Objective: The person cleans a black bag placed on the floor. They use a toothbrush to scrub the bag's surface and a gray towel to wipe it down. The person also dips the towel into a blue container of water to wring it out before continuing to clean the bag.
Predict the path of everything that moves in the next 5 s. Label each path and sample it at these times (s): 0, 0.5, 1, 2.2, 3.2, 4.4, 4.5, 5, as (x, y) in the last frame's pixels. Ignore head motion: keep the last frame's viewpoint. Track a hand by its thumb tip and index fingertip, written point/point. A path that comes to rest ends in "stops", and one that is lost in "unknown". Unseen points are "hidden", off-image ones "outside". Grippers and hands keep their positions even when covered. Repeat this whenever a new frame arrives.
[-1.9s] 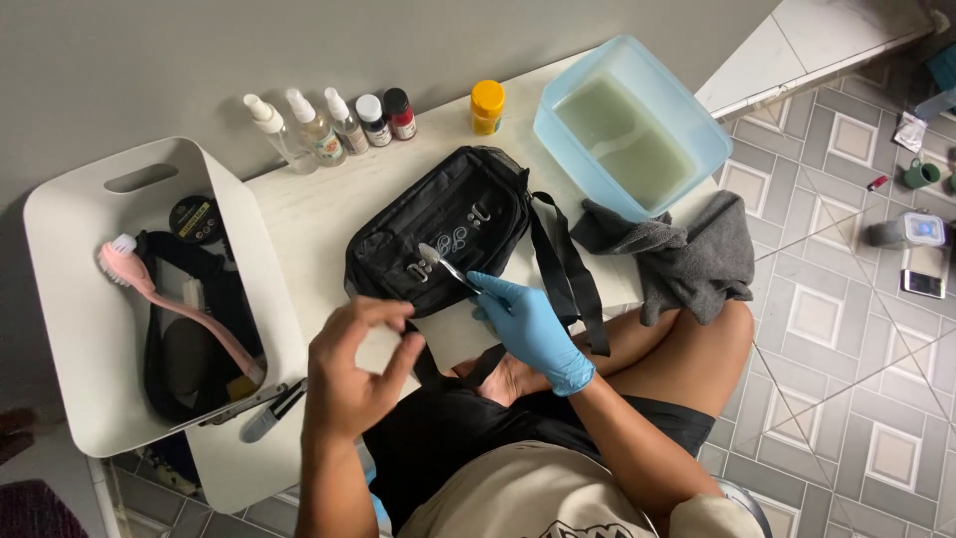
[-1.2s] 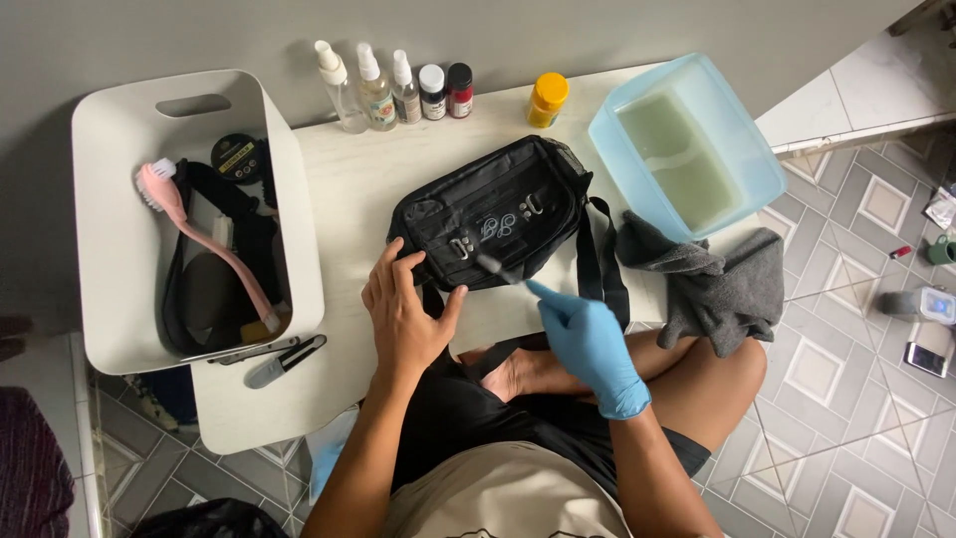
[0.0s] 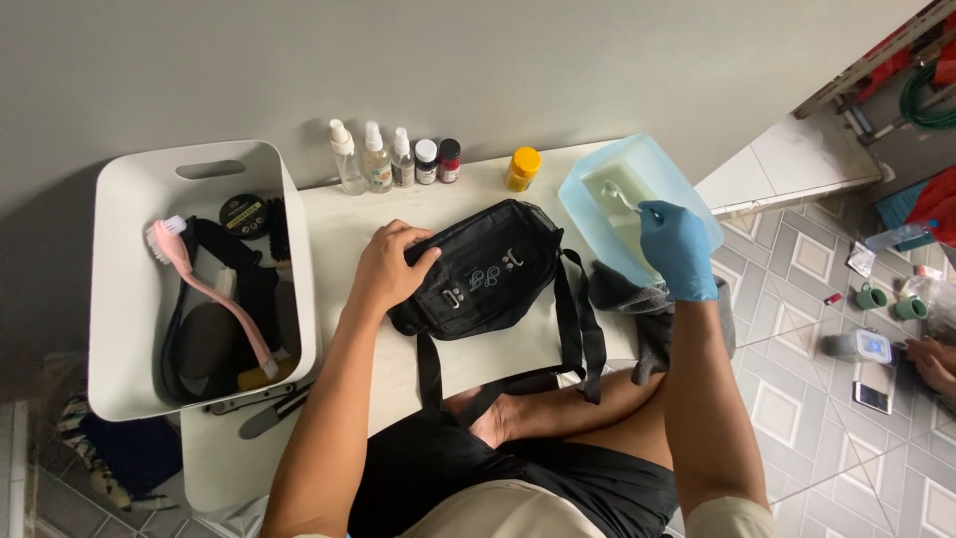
white toothbrush: (629, 202) (550, 286) (515, 321) (486, 338) (532, 292) (484, 304) (497, 292) (506, 288)
right hand: (646, 214)/(643, 206) (562, 323)/(551, 301) (547, 342)/(535, 319) (531, 355)/(518, 332) (543, 329)/(533, 308) (502, 339)/(488, 314) (503, 337)/(490, 311) (510, 331)/(501, 307)

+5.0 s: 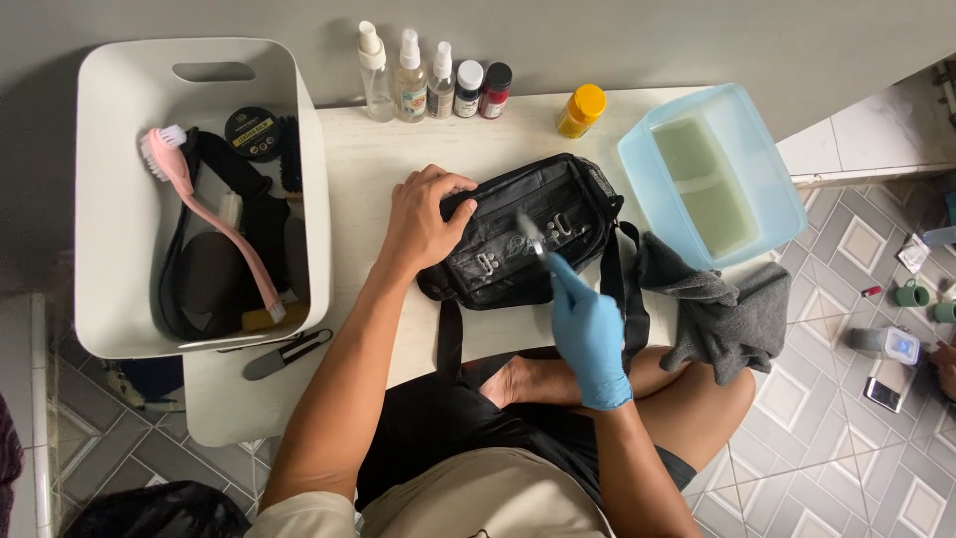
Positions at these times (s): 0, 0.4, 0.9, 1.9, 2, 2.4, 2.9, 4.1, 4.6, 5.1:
white toothbrush: (542, 250) (587, 246) (596, 226) (548, 244) (591, 224) (673, 146) (683, 118) (678, 134) stops
gray towel: (721, 306) (721, 306) (721, 306) (721, 306) (721, 306) (721, 306) (721, 306) (722, 311) (756, 328) (698, 324)
right hand: (540, 298)/(533, 270) (584, 292)/(579, 262) (586, 274)/(580, 246) (580, 269)/(571, 242) (592, 262)/(583, 236) (674, 191)/(671, 164) (688, 151)/(680, 151) (794, 296)/(750, 296) (876, 356)/(863, 333) (593, 332)/(611, 308)

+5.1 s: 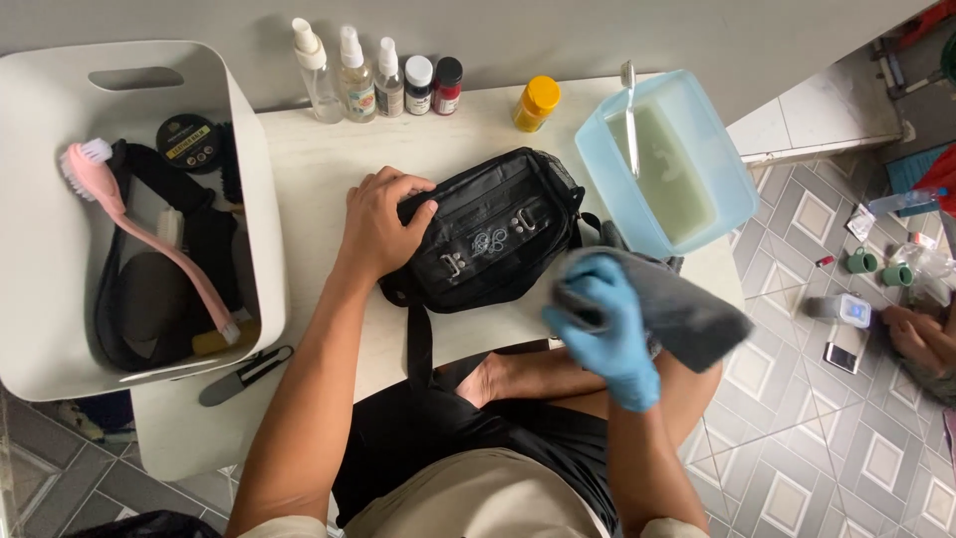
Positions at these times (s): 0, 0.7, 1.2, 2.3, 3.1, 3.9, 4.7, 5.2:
gray towel: (657, 302) (576, 281) (576, 273) (602, 273) (596, 268) (577, 258) (593, 251) (600, 256)
left hand: (429, 204)/(431, 190) (430, 203)/(434, 190) (435, 205)/(438, 193) (435, 205)/(439, 192) (436, 201)/(439, 192) (434, 183)/(442, 179) (425, 186)/(440, 169) (412, 185)/(436, 168)
right hand: (559, 318)/(575, 292) (471, 298)/(441, 259) (476, 285)/(450, 239) (510, 302)/(502, 265) (477, 259)/(479, 210) (464, 263)/(452, 199) (496, 231)/(508, 174) (500, 244)/(506, 189)

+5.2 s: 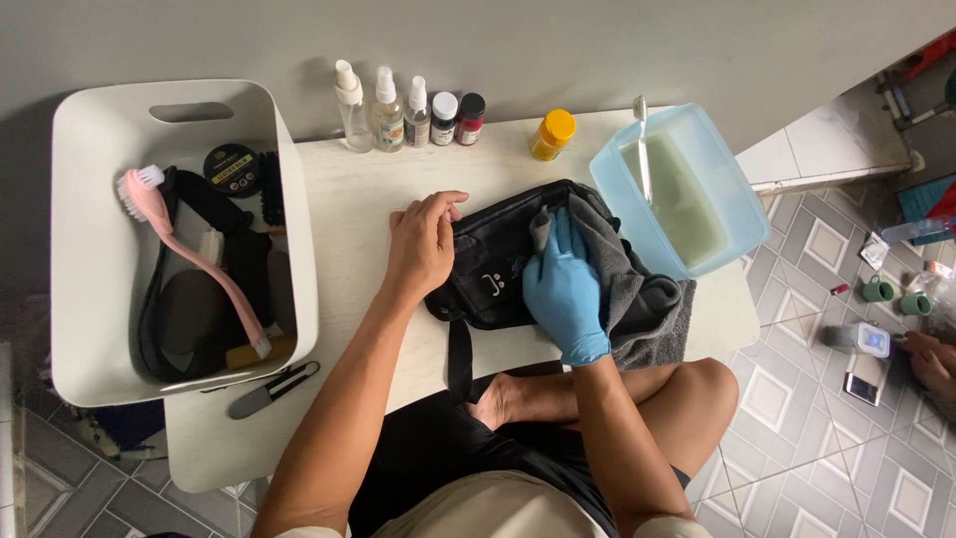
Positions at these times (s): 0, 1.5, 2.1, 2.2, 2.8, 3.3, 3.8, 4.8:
gray towel: (623, 284) (799, 373) (712, 307) (723, 300) (717, 301) (699, 309) (734, 318) (642, 332)
left hand: (443, 214)/(467, 198) (441, 219)/(460, 195) (441, 215)/(461, 197) (440, 214)/(460, 196) (437, 217)/(458, 197) (437, 215)/(459, 198) (436, 216)/(457, 196) (614, 351)/(617, 342)
right hand: (525, 270)/(531, 218) (890, 388)/(890, 380) (734, 336)/(760, 316) (684, 329)/(702, 299) (657, 310)/(660, 296) (756, 297)/(791, 272) (861, 320)/(864, 311) (718, 330)/(732, 316)

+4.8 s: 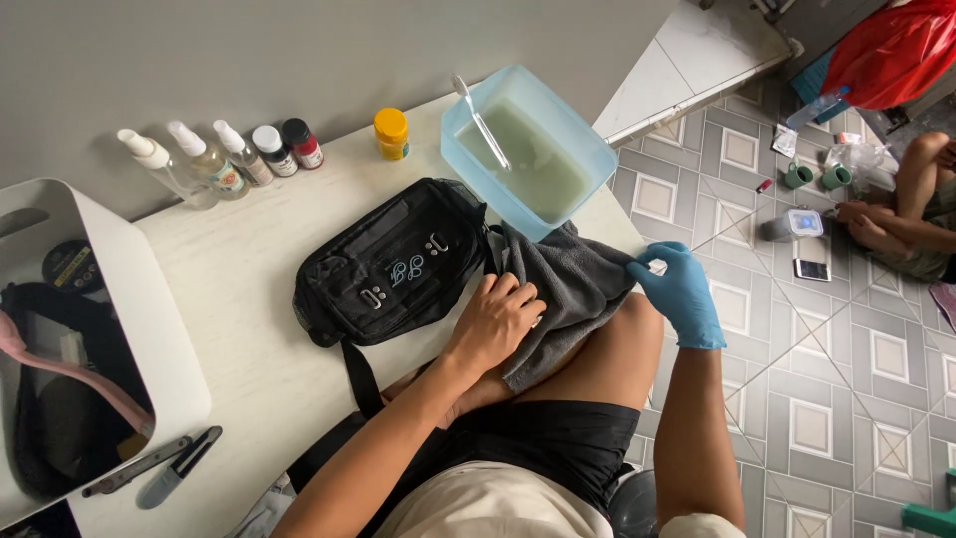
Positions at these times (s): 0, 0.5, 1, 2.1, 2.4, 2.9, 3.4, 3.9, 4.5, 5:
gray towel: (563, 288) (573, 265) (575, 267) (579, 269) (579, 266) (577, 262) (573, 261) (575, 259) (570, 259) (556, 269)
left hand: (534, 315)/(535, 306) (530, 315)/(521, 312) (524, 317)/(517, 314) stops
right hand: (631, 264)/(641, 247) (689, 198)/(682, 195) (658, 264)/(663, 279) (641, 302)/(634, 288) (673, 264)/(670, 263) (644, 213)/(644, 203) (597, 231)/(610, 227) (623, 245)/(625, 236) (645, 257)/(649, 244) (604, 292)/(601, 287)

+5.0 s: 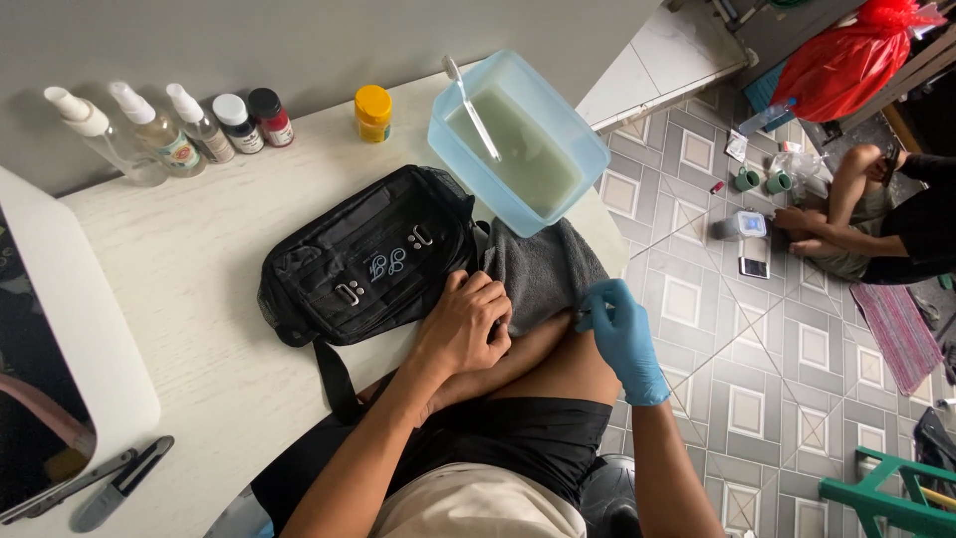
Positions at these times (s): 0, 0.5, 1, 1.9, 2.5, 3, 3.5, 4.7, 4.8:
gray towel: (541, 272) (546, 272) (559, 277) (557, 276) (577, 308) (620, 319) (677, 268) (816, 262) (710, 218)
blue plastic container: (517, 142) (517, 142) (517, 142) (530, 113) stops
left hand: (504, 330)/(497, 324) (505, 333)/(499, 328) (511, 320)/(511, 313) (526, 189)/(524, 186) (549, 262)/(530, 244) (666, 296)/(667, 277) (727, 179)/(752, 147) (833, 236)/(934, 223) (646, 151)/(712, 133)
right hand: (588, 297)/(586, 291) (612, 291)/(609, 287) (627, 282)/(636, 268) (632, 307)/(628, 300) (592, 359)/(581, 351) (669, 309)/(670, 282) (756, 278)/(758, 277) (652, 280)/(701, 232) (666, 278)/(706, 234)

